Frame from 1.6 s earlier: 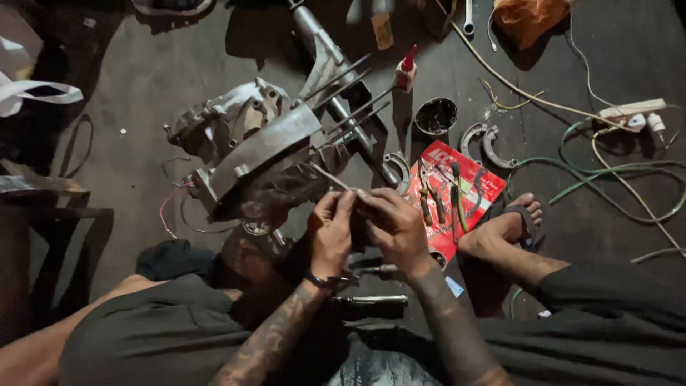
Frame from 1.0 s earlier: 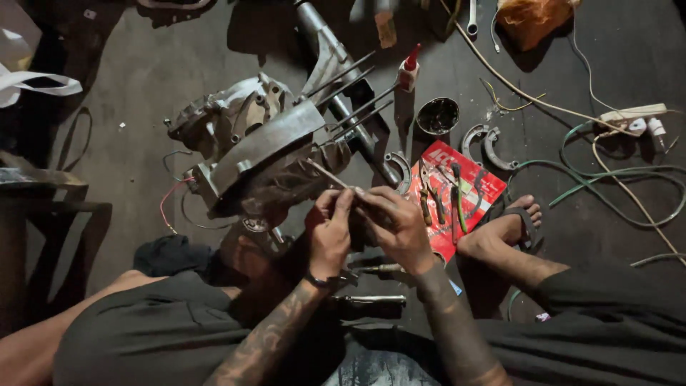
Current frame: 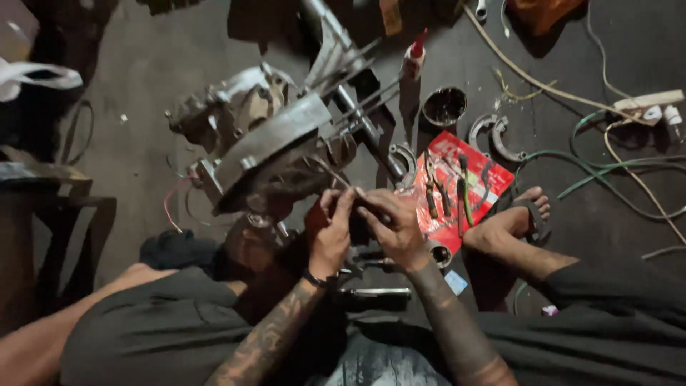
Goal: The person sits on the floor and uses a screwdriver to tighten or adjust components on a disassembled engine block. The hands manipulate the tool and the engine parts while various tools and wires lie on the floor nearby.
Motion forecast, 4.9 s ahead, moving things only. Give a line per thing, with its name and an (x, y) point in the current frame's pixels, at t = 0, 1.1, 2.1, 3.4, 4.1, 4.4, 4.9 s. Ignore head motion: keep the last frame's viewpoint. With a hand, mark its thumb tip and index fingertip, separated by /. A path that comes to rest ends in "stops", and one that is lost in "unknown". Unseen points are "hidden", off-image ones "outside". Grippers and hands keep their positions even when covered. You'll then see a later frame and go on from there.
screwdriver with yellow and black handle: (349, 187) (347, 185) (346, 184) (352, 193) (369, 191) (363, 194) (348, 198)
left hand: (350, 193)/(350, 202) (350, 191)/(354, 195) (351, 186)/(347, 193) (350, 184)/(348, 187) (308, 207)/(285, 193) (307, 203)/(292, 174) (311, 198)/(293, 177)
right hand: (358, 208)/(357, 197) (355, 206)/(355, 195) (352, 203)/(353, 193) (370, 207)/(365, 187) (377, 201)/(374, 185) (366, 203)/(364, 187) (354, 213)/(352, 194)

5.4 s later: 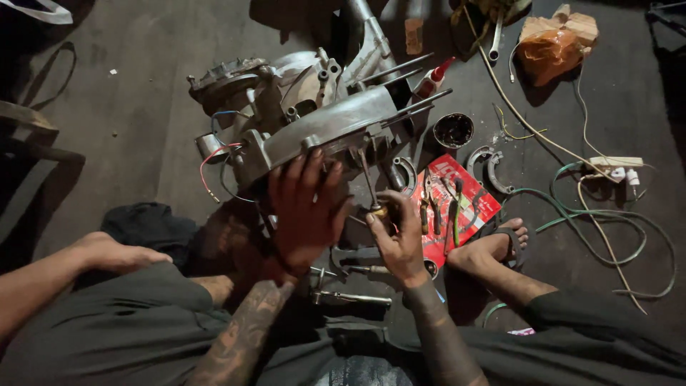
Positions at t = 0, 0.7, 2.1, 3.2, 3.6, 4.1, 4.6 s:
screwdriver with yellow and black handle: (374, 200) (372, 182) (378, 176) (372, 181) (374, 178) (371, 175) (372, 181)
left hand: (351, 196)/(340, 163) (375, 194)/(333, 145) stops
right hand: (372, 214)/(381, 191) (374, 221)/(376, 179) (373, 206)/(381, 172) (371, 211)/(374, 178) stops

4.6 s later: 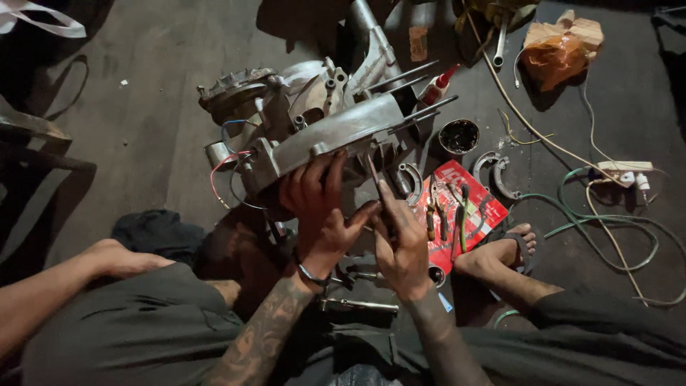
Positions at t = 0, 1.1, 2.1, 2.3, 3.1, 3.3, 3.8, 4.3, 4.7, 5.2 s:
screwdriver with yellow and black handle: (378, 188) (376, 186) (375, 188) (377, 184) (377, 184) (377, 185) (376, 183) (401, 201) (384, 216) (394, 204)
left hand: (380, 202)/(344, 155) (379, 204)/(342, 155) (370, 202)/(372, 172) (372, 202)/(380, 176) (370, 197)/(380, 171) (372, 199)/(380, 173) (372, 202)/(380, 171) (354, 196)/(356, 173) (336, 203)/(309, 182) (340, 208)/(311, 181)
right hand: (377, 217)/(380, 181) (375, 216)/(380, 182) (380, 214)/(378, 184) (380, 213)/(379, 181) (377, 211)/(379, 180) (383, 213)/(381, 180) (378, 208)/(378, 177) (393, 223)/(406, 192) (386, 235)/(390, 213) (404, 227)/(406, 207)

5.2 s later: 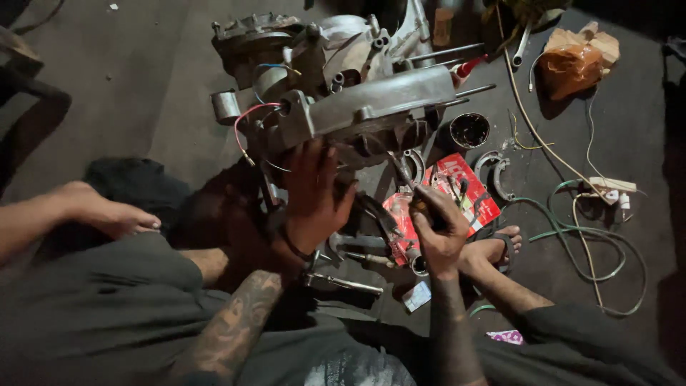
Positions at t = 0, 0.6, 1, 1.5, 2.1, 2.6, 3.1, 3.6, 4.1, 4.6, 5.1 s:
screwdriver with yellow and black handle: (411, 188) (400, 180) (404, 183) (403, 178) (404, 179) (404, 178) (404, 179) (400, 179) (401, 178) (399, 172) (392, 176)
left hand: (355, 183)/(334, 149) (354, 190)/(336, 153) (351, 195)/(335, 154) stops
right hand: (417, 213)/(422, 192) (395, 206)/(405, 183) (400, 205)/(408, 184) (399, 202)/(406, 182) (402, 207)/(408, 184) (402, 206)/(408, 184) (402, 206)/(407, 185) (397, 205)/(403, 186) (396, 203)/(403, 182) (393, 199)/(402, 176) (390, 205)/(396, 184)

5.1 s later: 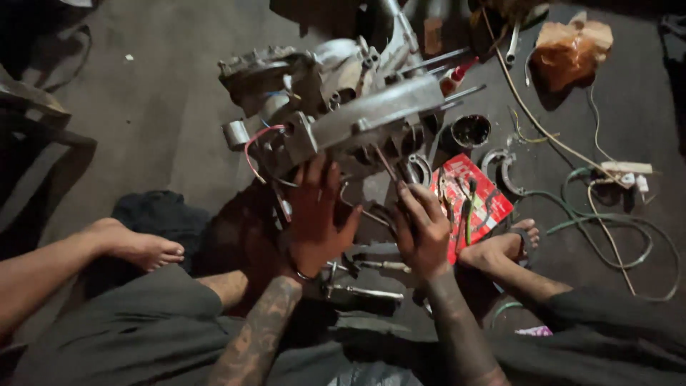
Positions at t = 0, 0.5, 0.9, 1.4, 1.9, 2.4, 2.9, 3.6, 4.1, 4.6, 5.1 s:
right hand: (398, 208)/(401, 187) (412, 199)/(409, 180) (401, 203)/(400, 180) (394, 202)/(395, 183) (395, 207)/(397, 187) (393, 206)/(398, 184) (396, 204)/(402, 182) (399, 200)/(404, 176) (403, 201)/(406, 177) (408, 198)/(405, 179) (409, 202)/(406, 180)

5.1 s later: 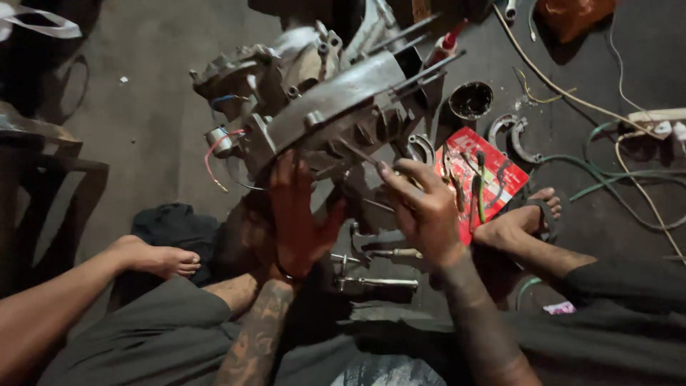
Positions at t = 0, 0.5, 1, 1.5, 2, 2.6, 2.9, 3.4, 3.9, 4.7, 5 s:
screwdriver with yellow and black handle: (377, 164) (407, 168) (401, 168) (398, 169) (393, 167) (375, 163) (375, 165) (374, 159) (374, 158) (368, 156) (364, 159)
right hand: (390, 191)/(382, 169) (416, 192)/(409, 175) (421, 193)/(407, 171) (422, 191)/(404, 173) (416, 189)/(398, 171) (393, 213)/(381, 161) (390, 209)/(378, 161) (387, 209)/(378, 160) (386, 209)/(366, 150) (382, 208)/(366, 156) (382, 211)/(370, 170)

